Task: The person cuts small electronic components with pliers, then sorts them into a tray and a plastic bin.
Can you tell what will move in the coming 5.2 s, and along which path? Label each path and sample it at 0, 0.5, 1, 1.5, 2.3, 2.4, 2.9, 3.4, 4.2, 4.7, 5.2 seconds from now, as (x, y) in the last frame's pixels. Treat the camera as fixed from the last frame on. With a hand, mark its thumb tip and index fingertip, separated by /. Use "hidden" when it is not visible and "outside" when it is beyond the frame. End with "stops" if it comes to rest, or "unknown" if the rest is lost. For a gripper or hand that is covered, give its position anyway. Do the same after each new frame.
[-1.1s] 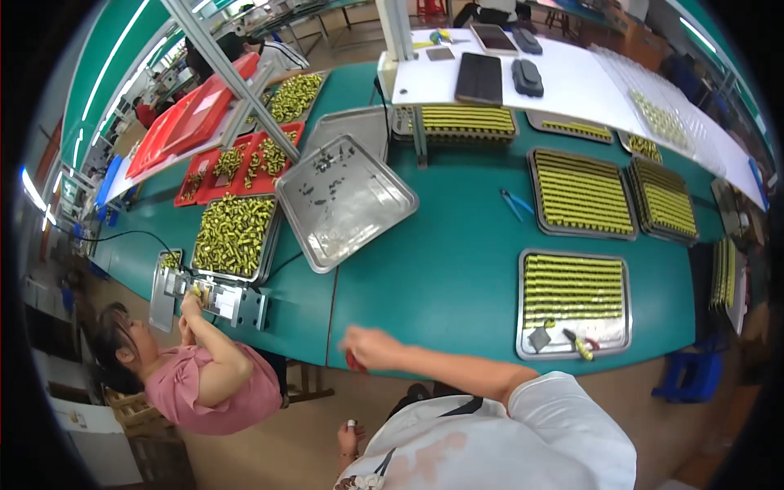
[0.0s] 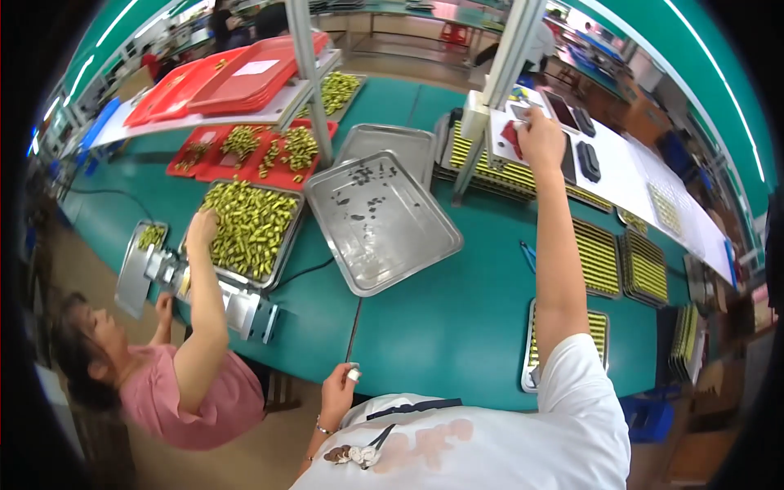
left hand: (355, 375)/(357, 367) (322, 352)/(324, 344) (244, 202)/(249, 196) (206, 186)/(203, 190) (198, 202)/(198, 209) (198, 203)/(198, 209) (199, 201)/(197, 209) (203, 195)/(201, 204) (199, 197)/(199, 202) (200, 191)/(201, 197) (196, 199)/(199, 205)
right hand: (524, 127)/(530, 116) (509, 92)/(504, 86) (284, 248)/(284, 248) (301, 212)/(306, 207) (280, 227)/(282, 229) (279, 225)/(280, 227) (280, 224)/(280, 226) (280, 223)/(280, 225) (277, 220)/(278, 222) (279, 217)/(279, 218) (274, 221)/(276, 219)

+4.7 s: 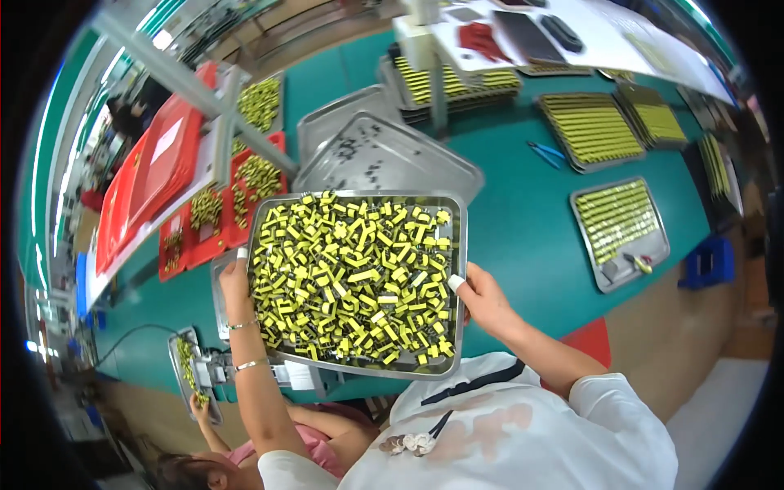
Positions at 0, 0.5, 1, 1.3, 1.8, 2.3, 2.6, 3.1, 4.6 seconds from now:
large metal tray of loose yellow components: (355, 282) (349, 288) (361, 285) (358, 286) (364, 293) (386, 312) (386, 312) (386, 312) (371, 314)
left hand: (242, 253)/(248, 259) (240, 265)/(247, 270) (244, 260)/(254, 271) (240, 261)/(252, 277) (242, 275)/(256, 292) (246, 365)/(246, 360) (341, 457)/(326, 452) (479, 421)/(456, 426) (417, 417)/(420, 415)
right hand: (453, 279)/(446, 278) (445, 288)/(439, 281) (450, 291)/(443, 286) (451, 291)/(445, 285) (461, 310)/(454, 303) (506, 321)/(515, 331) (514, 335)/(520, 346) (512, 345)/(519, 355) (258, 242)/(260, 241)

